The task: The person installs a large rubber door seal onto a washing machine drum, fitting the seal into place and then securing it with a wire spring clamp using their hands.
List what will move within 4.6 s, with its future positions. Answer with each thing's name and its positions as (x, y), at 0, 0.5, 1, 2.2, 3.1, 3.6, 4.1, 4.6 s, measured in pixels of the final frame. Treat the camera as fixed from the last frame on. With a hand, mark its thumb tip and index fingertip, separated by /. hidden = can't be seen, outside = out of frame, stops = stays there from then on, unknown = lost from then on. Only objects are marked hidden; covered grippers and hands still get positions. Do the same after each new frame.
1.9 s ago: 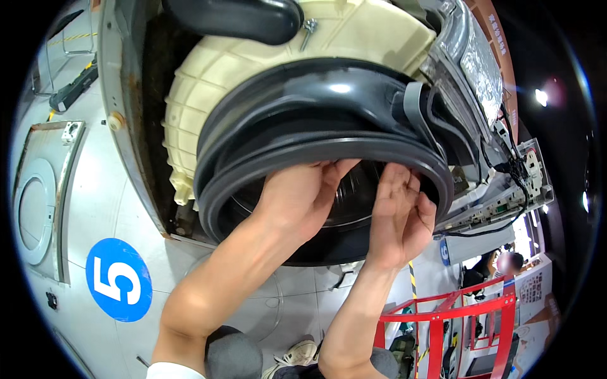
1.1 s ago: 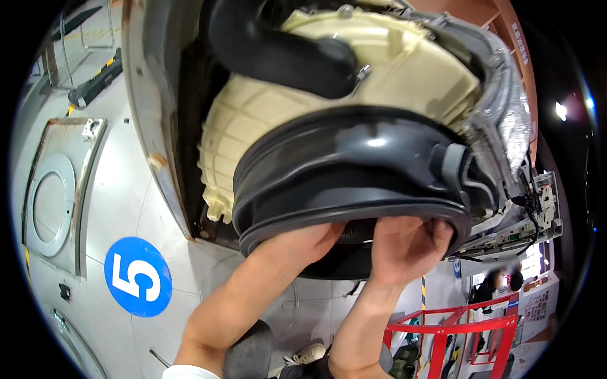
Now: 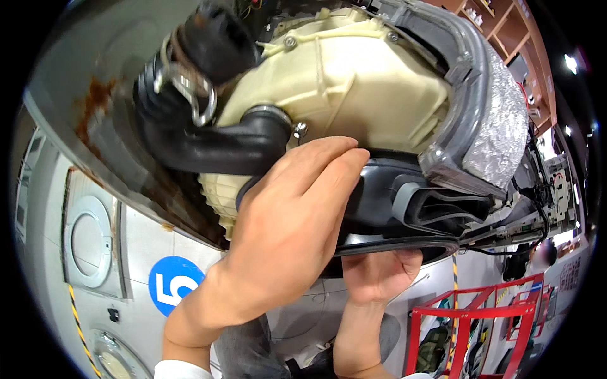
black rubber door seal: (370, 207) (381, 228) (369, 228) (371, 216) (351, 194) (367, 203) (383, 212) (377, 212)
left hand: (335, 180)/(360, 159) (385, 157)/(383, 156) (393, 140)/(400, 134) (331, 141)/(353, 127) (310, 127)/(325, 112) (346, 212)/(378, 164) (379, 211)/(366, 159) (402, 199)/(382, 162)
right hand: (405, 255)/(397, 212) (415, 249)/(417, 215) (425, 249)/(435, 210) (350, 208)/(356, 195) (319, 179)/(316, 172) (455, 291)/(460, 274) (461, 211)/(468, 173) (460, 195)/(465, 185)

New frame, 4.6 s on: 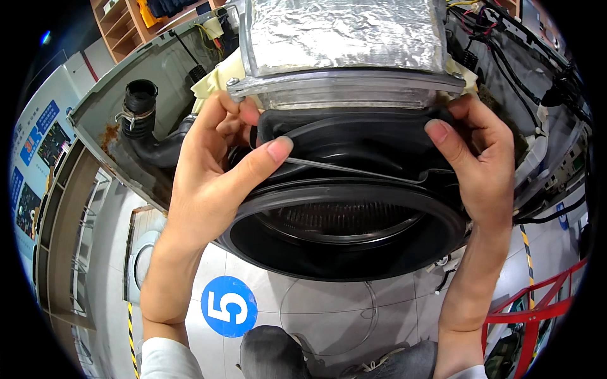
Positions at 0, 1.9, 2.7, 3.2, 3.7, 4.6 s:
wire spring clamp ring: (328, 315) (328, 310) (363, 313) (367, 310) (375, 293) (385, 189)
left hand: (287, 147)/(259, 120) (262, 322)/(261, 292) (348, 300)/(337, 301) (350, 316)/(337, 315) (266, 319)/(254, 311) (299, 183)/(280, 117)
right hand: (422, 130)/(437, 119) (373, 315)/(376, 313) (384, 352)/(389, 334) (391, 331)/(390, 326) (481, 304)/(478, 299) (507, 246)/(498, 249)

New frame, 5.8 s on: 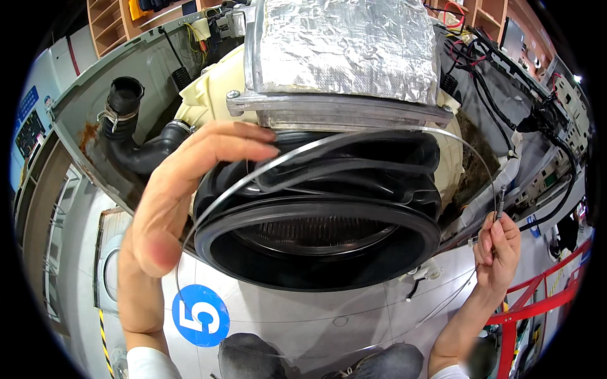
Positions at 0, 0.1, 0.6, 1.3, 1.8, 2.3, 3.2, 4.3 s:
wire spring clamp ring: (370, 131) (363, 118) (357, 141) (340, 143) (479, 152) (283, 131) (278, 150) (286, 148)
left hand: (209, 287)/(263, 157) (270, 288)/(269, 172) (275, 175)/(269, 174) (272, 162)/(277, 149) (264, 135)/(259, 134) (236, 141)/(241, 135) (209, 214)/(201, 204) (213, 211)/(209, 210)
right hand: (499, 220)/(487, 226) (497, 216)/(486, 221) (488, 223)/(478, 230) (488, 222)/(477, 221) (507, 198)/(499, 191) (460, 195)/(454, 192) (469, 200)/(467, 188) (477, 199)/(477, 183)

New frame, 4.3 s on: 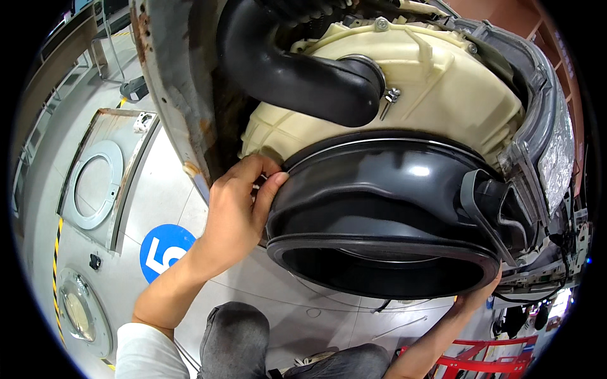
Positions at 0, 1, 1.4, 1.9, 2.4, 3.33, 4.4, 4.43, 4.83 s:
wire spring clamp ring: (379, 140) (363, 124) (355, 119) (365, 123) (378, 132) (385, 128) (357, 132) (357, 131) (355, 137)
left hand: (279, 177)/(274, 173) (274, 195)/(277, 178) (268, 201)/(272, 187) (267, 212)/(273, 194) (265, 218)/(269, 203) (280, 230)/(273, 195) (295, 227)/(290, 216) (295, 226)/(290, 216) (297, 221)/(295, 220)
right hand: (490, 260)/(493, 247) (489, 258)/(493, 246) (488, 258)/(492, 249) (488, 260)/(492, 251) (487, 259)/(488, 248) (491, 258)/(485, 247) (505, 246)/(513, 234) (505, 246)/(514, 234) (513, 245)/(518, 233)

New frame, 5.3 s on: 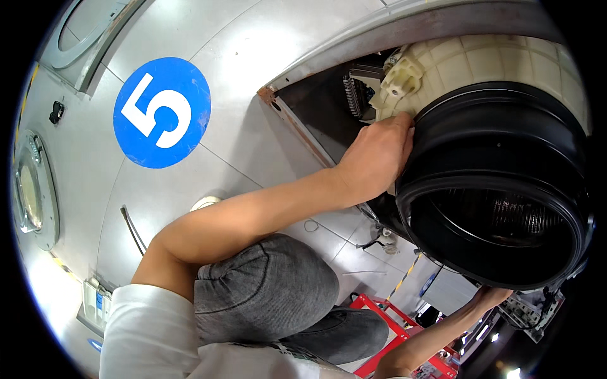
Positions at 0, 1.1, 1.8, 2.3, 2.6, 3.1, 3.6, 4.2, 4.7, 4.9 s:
wire spring clamp ring: (484, 90) (415, 112) (467, 111) (471, 124) (470, 124) (467, 129) (505, 96) (501, 59) (515, 246) (518, 239)
left hand: (409, 134)/(406, 129) (404, 209)/(408, 214) (403, 190)/(406, 182) (409, 179)/(399, 180) (410, 188)/(404, 193) (399, 197)/(398, 192) (382, 197)/(396, 176) (393, 238)/(391, 216) unknown
right hand: (512, 272)/(516, 263) (511, 273)/(516, 265) (513, 280)/(517, 273) (517, 277)/(520, 269) (515, 278)/(518, 271) (513, 283)/(518, 277) (488, 278)/(496, 273) (491, 263)/(499, 260) (498, 253)/(503, 256) (503, 260)/(512, 259)

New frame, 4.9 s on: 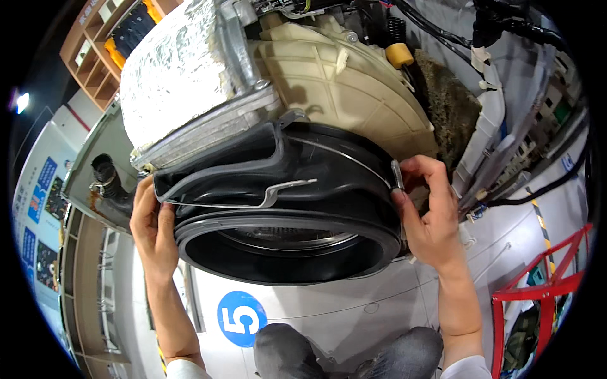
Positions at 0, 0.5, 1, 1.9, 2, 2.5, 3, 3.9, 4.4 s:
wire spring clamp ring: (365, 166) (315, 170) (320, 145) (317, 145) (319, 147) (327, 148) (364, 165) (389, 167) (390, 161)
left hand: (165, 202)/(170, 182) (163, 219)/(162, 187) (163, 220)/(153, 186) (167, 233)/(151, 180) (166, 233)/(157, 178) (170, 222)/(165, 178) (148, 202)/(129, 168) (357, 159)/(361, 151) (362, 149)/(364, 143)
right hand: (394, 197)/(404, 172) (353, 173)/(363, 156) (358, 152)/(359, 140) (390, 184)/(350, 142) (395, 187)/(354, 144) (402, 190)/(364, 149) (411, 163)/(413, 127) (395, 199)/(400, 193) (392, 188)/(399, 179)

